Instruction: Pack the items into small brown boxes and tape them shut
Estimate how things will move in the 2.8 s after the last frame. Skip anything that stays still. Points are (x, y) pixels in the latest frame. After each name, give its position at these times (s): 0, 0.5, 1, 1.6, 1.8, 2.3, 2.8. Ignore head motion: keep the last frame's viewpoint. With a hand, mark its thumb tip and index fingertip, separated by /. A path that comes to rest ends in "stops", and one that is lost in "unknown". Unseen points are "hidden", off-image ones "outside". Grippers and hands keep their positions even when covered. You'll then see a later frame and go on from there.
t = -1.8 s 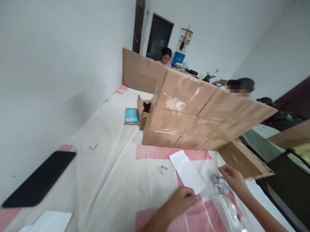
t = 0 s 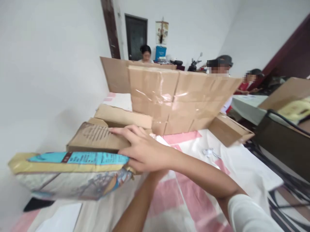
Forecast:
open small brown box: (110, 131) (241, 201) (244, 207) (243, 208) (242, 206) (243, 211) (243, 213)
blue and yellow snack bag: (73, 174) outside outside outside outside outside outside
white paper sheet: (183, 151) (183, 151) (148, 148) (155, 149) (154, 146) (153, 142) (147, 141)
right hand: (125, 156)/(120, 158) outside outside outside outside outside outside

